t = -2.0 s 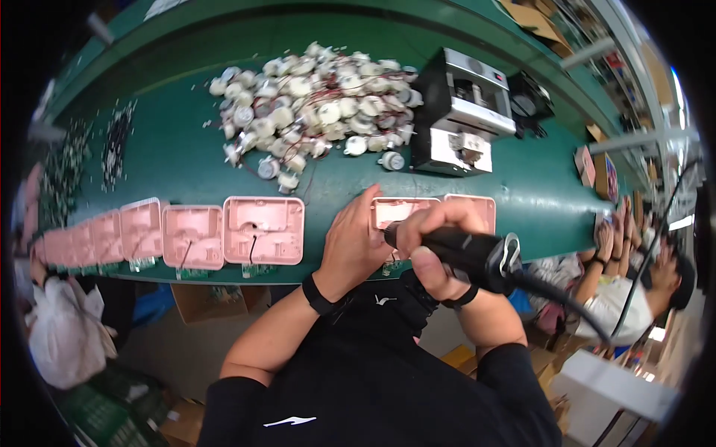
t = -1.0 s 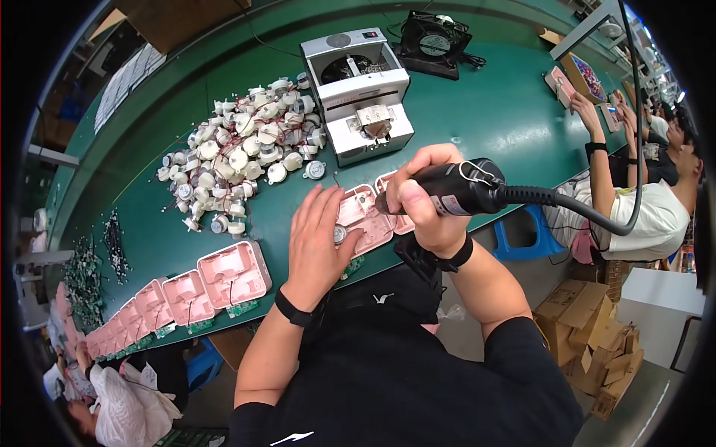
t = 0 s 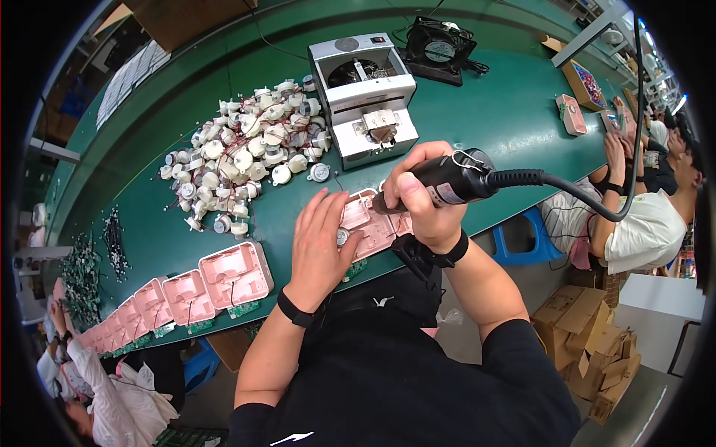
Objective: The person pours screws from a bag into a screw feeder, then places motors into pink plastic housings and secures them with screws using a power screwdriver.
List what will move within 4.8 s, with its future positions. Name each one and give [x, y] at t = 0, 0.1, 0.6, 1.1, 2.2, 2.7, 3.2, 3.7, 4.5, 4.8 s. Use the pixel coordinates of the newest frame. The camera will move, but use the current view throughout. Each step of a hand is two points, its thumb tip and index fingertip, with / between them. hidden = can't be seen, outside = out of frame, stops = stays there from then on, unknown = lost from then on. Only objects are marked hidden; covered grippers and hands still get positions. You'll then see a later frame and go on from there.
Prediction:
black power screwdriver: [441, 182] [441, 182] [446, 181] [443, 185] [471, 195] [476, 187] [492, 157] [560, 166] [496, 125] [513, 204]
pink plastic housing: [397, 215] [397, 215] [397, 215] [397, 215] [397, 215] [397, 215] [443, 168] stops
pink plastic housing: [361, 225] [361, 225] [361, 225] [361, 225] [361, 225] [361, 225] [382, 197] stops
pink plastic housing: [236, 275] [236, 275] [236, 275] [236, 275] [243, 273] [283, 255] [311, 228] [317, 225] stops
small white wired motor: [239, 228] [239, 228] [239, 228] [239, 228] [239, 228] [239, 228] [239, 228] [238, 230] [265, 242] [268, 245]
right hand: [397, 178]/[411, 161] [397, 179]/[411, 162] [399, 175]/[415, 157] [389, 181]/[405, 160] [449, 205]/[461, 198] [454, 199]/[465, 192] [472, 168]/[483, 165] [557, 135]/[551, 126] [488, 88]/[476, 82] [542, 190]/[519, 157]

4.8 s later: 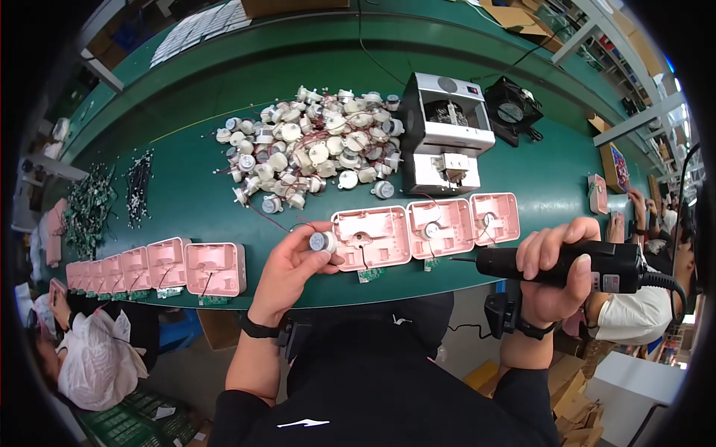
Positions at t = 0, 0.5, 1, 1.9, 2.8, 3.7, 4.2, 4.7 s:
black power screwdriver: [562, 265] [549, 270] [534, 280] [421, 232] [538, 159] [370, 245] [373, 244] [528, 256]
small white wired motor: [322, 241] [351, 240] [362, 241] [362, 241] [363, 240] hidden hidden [360, 239]
left hand: [325, 250]/[331, 227] [352, 254]/[352, 232] [365, 251]/[362, 234] [363, 249]/[361, 232] [365, 249]/[347, 207] [364, 246]/[347, 204] [363, 247]/[344, 204] [353, 262]/[332, 229]
right hand: [585, 260]/[572, 233] [559, 271]/[547, 239] [536, 285]/[530, 247] [375, 234]/[398, 208] [541, 133]/[538, 129] [338, 253]/[364, 214] [331, 251]/[354, 217] [513, 241]/[517, 233]

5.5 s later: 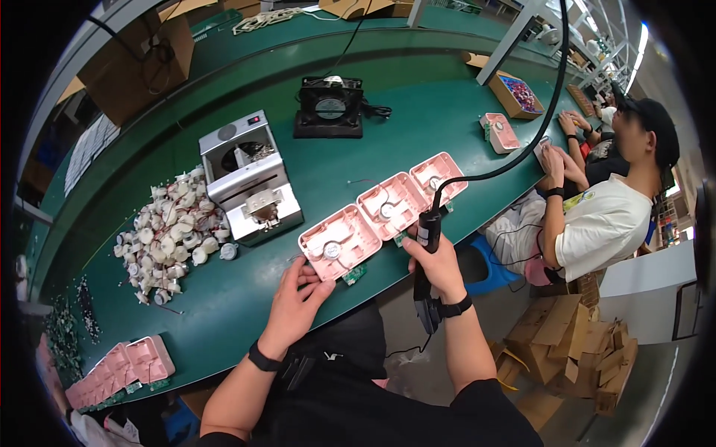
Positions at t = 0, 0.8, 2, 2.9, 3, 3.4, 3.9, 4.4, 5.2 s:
black power screwdriver: [426, 248] [401, 286] [206, 343] [317, 288] [318, 287] [318, 283] [317, 285] [310, 279] [334, 276]
pink plastic housing: [439, 179] [462, 162] stops
pink plastic housing: [394, 206] [432, 178] stops
pink plastic housing: [339, 242] [385, 207] stops
pink plastic housing: [150, 359] [150, 359] [176, 346] [289, 287] [289, 286] [291, 286] [289, 285] [282, 279] [278, 278]
pink plastic housing: [121, 367] [121, 367] [132, 362] [223, 316] [223, 315] [227, 318] [229, 317] [222, 311] [218, 310]
pink plastic housing: [103, 377] [103, 377] [111, 375] [178, 339] [178, 338] [182, 338] stops
small white wired motor: [331, 249] [382, 211] stops
left hand: [329, 284]/[306, 256] [175, 341]/[158, 330] [129, 373]/[125, 373] [214, 336]/[205, 334] [215, 336]/[205, 334] [218, 340]/[208, 338] [221, 339]/[212, 335] [214, 332]/[206, 328] [152, 295]/[139, 282]
right hand: [404, 243]/[411, 233] [382, 276]/[386, 265] [204, 365]/[205, 344] [306, 309]/[310, 278] [307, 308]/[311, 277] [310, 298]/[315, 268] [309, 302]/[313, 268] [303, 294]/[307, 261] [310, 292]/[324, 264]

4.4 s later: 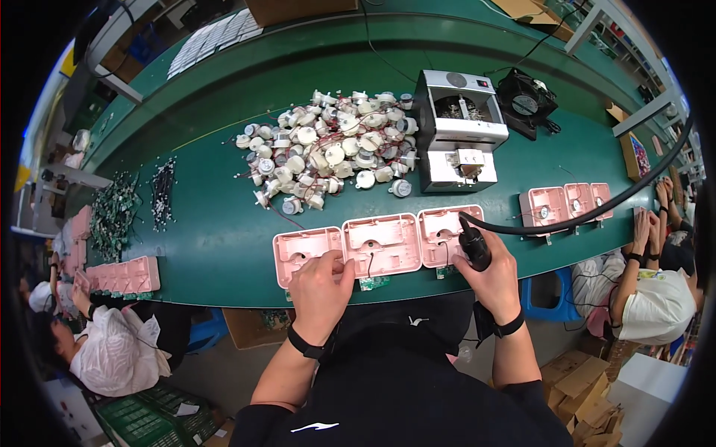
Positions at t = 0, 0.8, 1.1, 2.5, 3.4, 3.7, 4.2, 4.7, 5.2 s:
black power screwdriver: [474, 246] [506, 251] [503, 247] [505, 309] [466, 260] [483, 268] [478, 263] [476, 263] [479, 252]
small white wired motor: [262, 198] [263, 196] [214, 177] [428, 278] [424, 247] [436, 280] [439, 276] stops
left hand: [347, 263]/[338, 256] [268, 201]/[256, 182] [215, 176]/[216, 170] [429, 293]/[434, 273] [423, 258]/[426, 237] [435, 288]/[442, 268] [437, 286]/[442, 263] stops
right hand: [461, 257]/[477, 229] [480, 258]/[497, 238] [476, 259]/[493, 241] [471, 341]/[455, 297] [447, 286]/[451, 249] [461, 288]/[465, 256] [457, 282]/[465, 256] [456, 282]/[466, 255] [458, 271]/[468, 252]

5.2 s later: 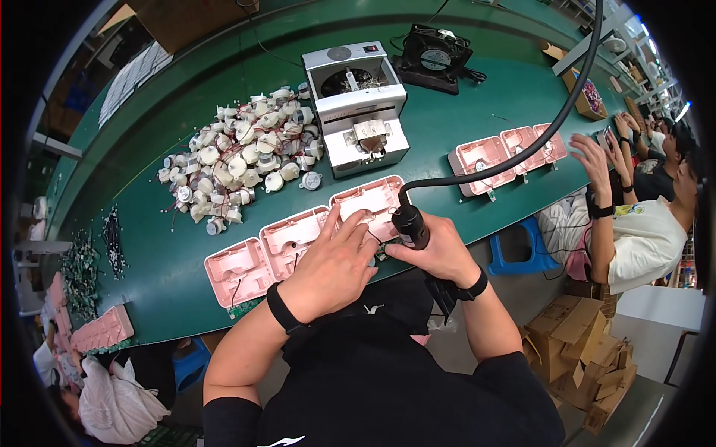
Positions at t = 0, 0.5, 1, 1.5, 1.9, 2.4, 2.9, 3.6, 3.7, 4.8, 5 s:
black power screwdriver: [411, 227] [434, 228] [502, 203] [508, 187] [452, 80] [462, 146] [440, 193] [478, 143] [463, 116] [402, 188] [397, 192]
small white wired motor: [370, 260] [364, 266] [365, 221] stops
left hand: [373, 269]/[369, 244] [362, 271]/[367, 246] [364, 236]/[360, 217] [363, 230]/[359, 201] [364, 229]/[355, 194] [367, 227]/[350, 190] [367, 228]/[350, 190] [368, 228]/[350, 191] [368, 227]/[350, 190] [370, 224]/[350, 187] [369, 220]/[349, 186]
right hand: [391, 252]/[399, 229] [409, 251]/[417, 237] [474, 189]/[493, 177] [476, 174]/[487, 157] [412, 62]/[416, 68] [417, 123]/[428, 112] [405, 183]/[419, 163] [440, 118]/[446, 104] [436, 94]/[441, 81] [357, 191]/[371, 172] [356, 191]/[367, 176]

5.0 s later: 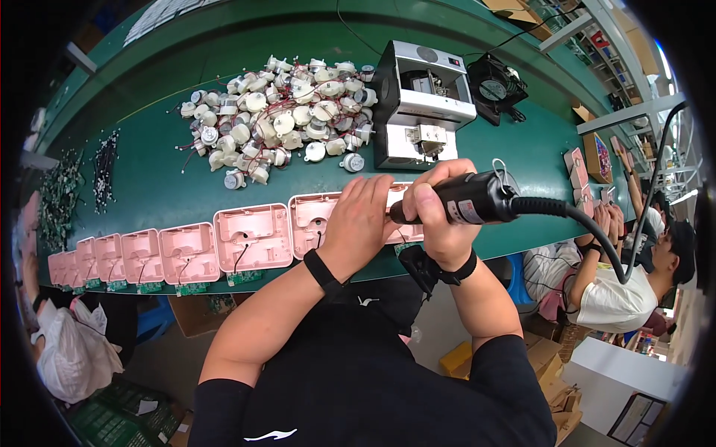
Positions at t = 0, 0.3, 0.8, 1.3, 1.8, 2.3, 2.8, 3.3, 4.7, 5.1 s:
black power screwdriver: [459, 201] [540, 171] [523, 146] [526, 248] [550, 281] [554, 295] [557, 301] [547, 297] stops
pink plastic housing: [406, 213] [406, 213] [406, 213] [419, 212] [438, 212] stops
pink plastic housing: [319, 225] [319, 225] [319, 225] [346, 223] [365, 222] stops
pink plastic housing: [254, 237] [254, 237] [251, 240] [263, 235] [293, 241] stops
small white wired motor: [399, 214] [399, 214] [399, 214] [410, 214] [428, 214] stops
small white wired motor: [352, 162] [352, 162] [352, 162] [352, 162] [352, 162] [352, 160] [341, 89] [273, 113] hidden [314, 44]
left hand: [398, 218]/[393, 180] [397, 227]/[389, 178] [304, 287]/[306, 210] [320, 267]/[323, 202] [346, 207]/[340, 162] [356, 169]/[341, 148] [339, 79]/[347, 92] [270, 105]/[283, 110] [347, 145]/[358, 134] [327, 72]/[330, 49]
right hand: [421, 188]/[435, 178] [524, 141]/[526, 130] [510, 116]/[510, 111] [530, 238]/[525, 211] [564, 290]/[565, 250] [560, 297]/[558, 263] [560, 303]/[560, 267] [542, 302]/[544, 264] [537, 297]/[537, 262] [540, 295]/[541, 261]

